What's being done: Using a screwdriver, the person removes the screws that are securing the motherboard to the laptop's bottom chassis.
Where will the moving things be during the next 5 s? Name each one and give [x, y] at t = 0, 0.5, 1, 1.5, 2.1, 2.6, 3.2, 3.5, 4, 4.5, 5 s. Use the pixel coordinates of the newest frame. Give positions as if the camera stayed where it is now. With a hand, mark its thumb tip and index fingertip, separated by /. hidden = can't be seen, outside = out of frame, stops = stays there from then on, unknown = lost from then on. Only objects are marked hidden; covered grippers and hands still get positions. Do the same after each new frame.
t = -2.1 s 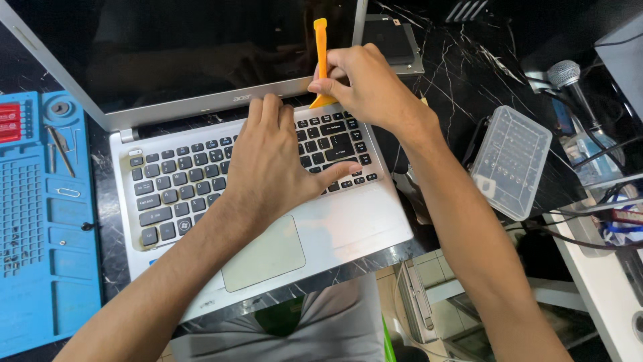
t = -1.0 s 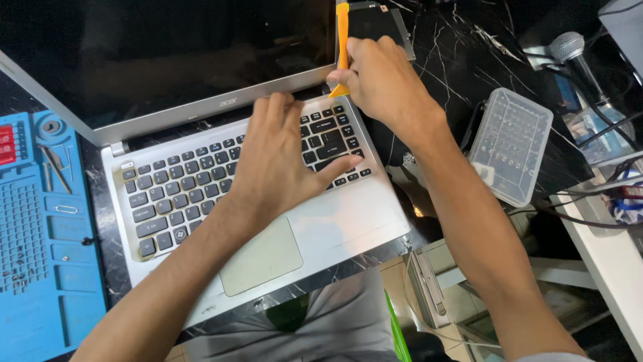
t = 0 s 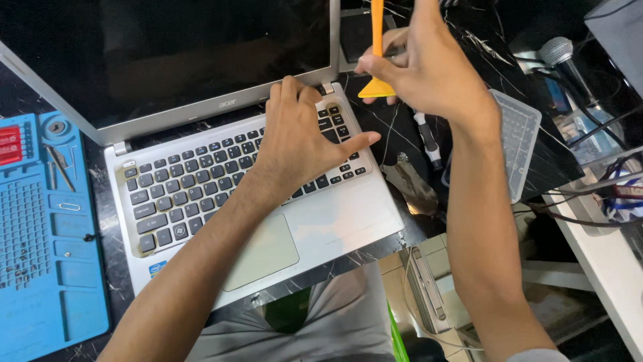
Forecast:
orange plastic pry tool: [378, 42] [358, 54] [332, 61] [310, 60] [325, 63] [347, 51] [353, 64] [382, 78] [400, 124] [414, 150] [409, 140]
silver laptop keyboard with black keys: [244, 174] [239, 175] [240, 175] [243, 175] [242, 173] [244, 172] [242, 173] [243, 172] [240, 175] [239, 175] [228, 170]
left hand: [377, 143]/[325, 106] [359, 154]/[296, 124] [360, 145]/[299, 117] [361, 143]/[298, 119] [359, 146]/[301, 113] [369, 167]/[306, 118] [370, 158]/[307, 120] [337, 139]/[313, 109] [366, 153]/[312, 107] [362, 169]/[313, 108] [358, 138]/[317, 94]
right hand: [357, 66]/outside [345, 67]/[333, 84] [317, 71]/[326, 71] [302, 79]/[305, 75] [318, 79]/[319, 70] [328, 69]/[344, 65] [340, 79]/[351, 85] [356, 93]/[367, 91] [373, 136]/[384, 138] [385, 159]/[382, 158] [386, 145]/[381, 150]

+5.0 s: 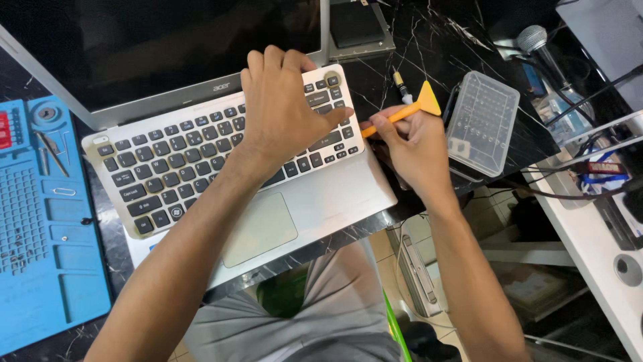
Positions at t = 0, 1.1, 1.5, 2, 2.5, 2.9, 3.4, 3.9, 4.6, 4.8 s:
orange plastic pry tool: [400, 116] [373, 84] [380, 75] [375, 79] [383, 78] [386, 70] [383, 65] [381, 65] [390, 61] [388, 61]
silver laptop keyboard with black keys: [226, 149] [236, 153] [240, 153] [234, 143] [246, 128] [246, 124] [254, 108] [251, 103] stops
left hand: [351, 117]/[311, 74] [124, 160]/[88, 141] [89, 179]/[103, 153] [76, 156]/[118, 154] [104, 155]/[136, 133] [106, 160]/[127, 133] [96, 184]/[45, 165] [262, 179]/[261, 189] [257, 174]/[256, 177] [244, 188]/[256, 171]
right hand: [378, 121]/[374, 126] [348, 107]/[376, 117] [357, 105]/[383, 110] [359, 106]/[371, 102] [371, 106]/[380, 102] [371, 95]/[372, 88] [365, 89]/[385, 89] [363, 85]/[383, 86] [367, 72]/[390, 81] [366, 72]/[387, 81]

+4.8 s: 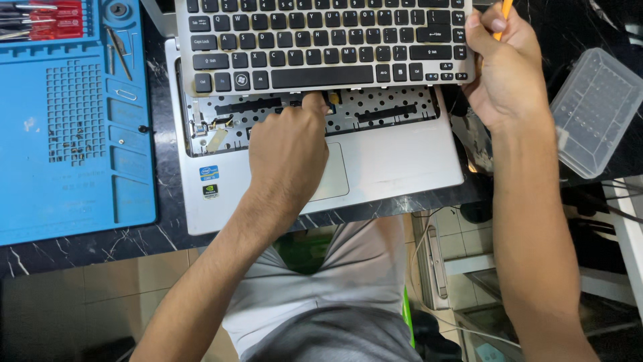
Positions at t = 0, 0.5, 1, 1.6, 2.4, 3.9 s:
silver laptop keyboard with black keys: [328, 36] [328, 34] [326, 41] [334, 37] [330, 44] [326, 68]
left hand: [299, 133]/[315, 118] [300, 138]/[320, 117] [290, 116]/[288, 123] [294, 116]/[284, 109] [296, 101]/[306, 79] [246, 77]/[243, 67]
right hand: [469, 24]/[496, 38] [469, 24]/[499, 40] [468, 28]/[497, 44] [480, 25]/[508, 43] stops

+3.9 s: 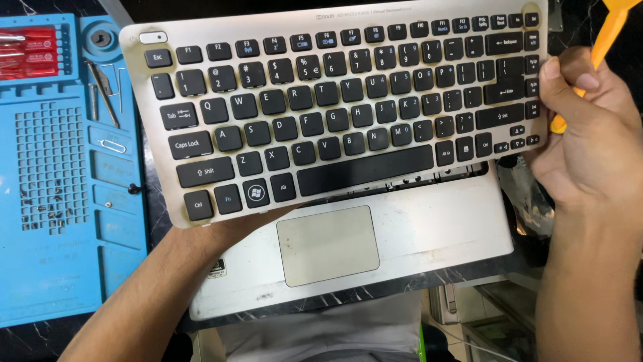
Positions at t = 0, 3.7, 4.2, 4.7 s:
silver laptop keyboard with black keys: [347, 106] hidden hidden [537, 56]
left hand: [253, 122]/[250, 118] [336, 149]/[338, 149] [348, 157]/[354, 154] [337, 129]/[343, 62]

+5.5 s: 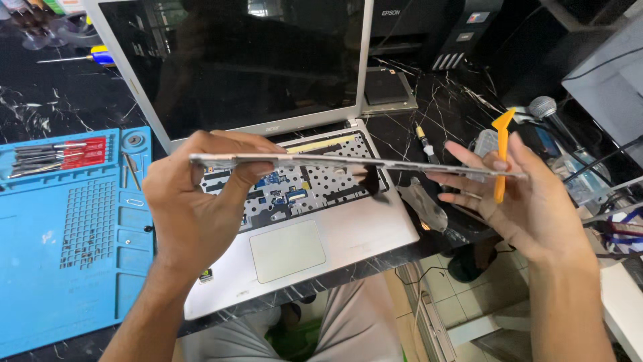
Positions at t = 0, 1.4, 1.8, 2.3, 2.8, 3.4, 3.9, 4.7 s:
orange plastic pry tool: [502, 154] [545, 54] [579, 96] [627, 55] hidden hidden [466, 14] [445, 74]
silver laptop keyboard with black keys: [357, 165] [357, 132] [353, 132] [390, 117] [419, 125] [389, 170] [351, 185] [305, 155]
left hand: [273, 160]/[262, 161] [277, 197]/[245, 152] [210, 141]/[198, 125] [278, 191]/[251, 158] [320, 241]/[354, 219] [335, 221]/[349, 199] [302, 221]/[304, 170] [309, 236]/[298, 207]
right hand: [509, 140]/[506, 184] [494, 84]/[535, 103] [497, 115]/[536, 134] [541, 80]/[588, 107] outside/[556, 1] [419, 10]/[433, 1] [403, 20]/outside [412, 130]/[466, 120]

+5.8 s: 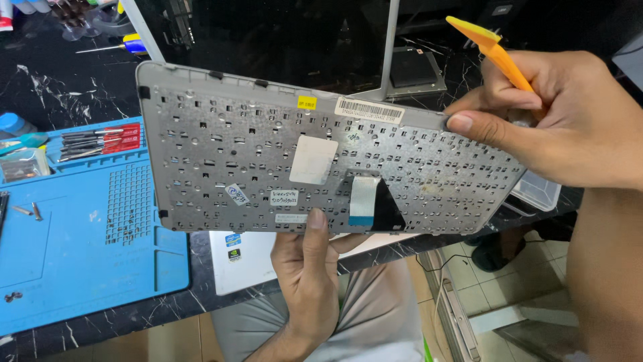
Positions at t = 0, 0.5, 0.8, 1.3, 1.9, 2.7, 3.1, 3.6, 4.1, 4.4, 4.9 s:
orange plastic pry tool: [508, 66] [509, 68] [482, 70] [444, 65] [413, 74] [326, 96] [419, 79] [532, 69] [556, 121] [552, 122] hidden
silver laptop keyboard with black keys: [335, 159] [340, 157] [340, 151] [316, 143] [255, 145] [206, 168] [280, 161] [335, 158] [351, 171] stops
left hand: [315, 223]/[322, 197] [320, 221]/[318, 182] [320, 213]/[337, 210] [275, 184]/[285, 198] [228, 191]/[241, 218] [197, 219]/[220, 237] [265, 225]/[278, 242] [336, 242]/[320, 275] [355, 240]/[360, 294] [354, 243]/[389, 251] [351, 243]/[354, 277]
right hand: [456, 128]/[531, 123] [458, 128]/[536, 124] [441, 122]/[514, 116] [413, 105]/[407, 108] [383, 110]/[388, 115] [314, 132]/[350, 132] [383, 120]/[433, 127] [462, 100]/[518, 121] [488, 95]/[497, 103] [486, 94]/[488, 97] [489, 95]/[490, 95]

